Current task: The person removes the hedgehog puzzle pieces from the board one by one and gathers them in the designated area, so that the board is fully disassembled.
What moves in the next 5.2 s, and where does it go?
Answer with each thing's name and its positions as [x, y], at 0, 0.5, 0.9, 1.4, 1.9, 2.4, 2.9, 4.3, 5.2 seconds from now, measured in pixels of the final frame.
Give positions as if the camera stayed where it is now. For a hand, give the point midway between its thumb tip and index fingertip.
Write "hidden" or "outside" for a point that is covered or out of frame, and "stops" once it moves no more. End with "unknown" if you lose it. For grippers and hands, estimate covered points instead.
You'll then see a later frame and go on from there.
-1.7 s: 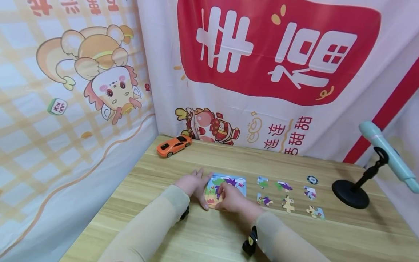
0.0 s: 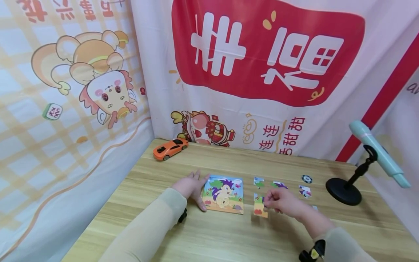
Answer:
orange and green corner puzzle piece with red fruit: [260, 209] [262, 219] stops
beige hedgehog body edge puzzle piece: [223, 205] [223, 205] [223, 205] [223, 205] [222, 203] [223, 202] [223, 200] [287, 222] [283, 221]
right hand: [260, 201] [262, 212] [257, 200] [230, 197] [222, 201] [222, 201] [226, 195] [289, 216] [239, 194]

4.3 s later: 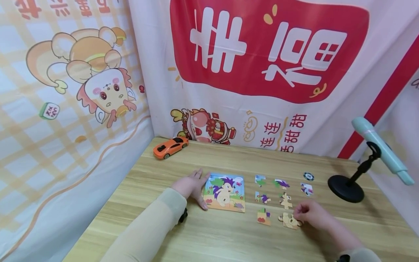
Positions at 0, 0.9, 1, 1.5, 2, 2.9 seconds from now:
orange and green corner puzzle piece with purple spot: [238, 205] [238, 205] [238, 205] [238, 205] [237, 204] [305, 192]
right hand: [291, 214] [241, 193] [236, 196] [233, 201] [234, 198] [302, 184]

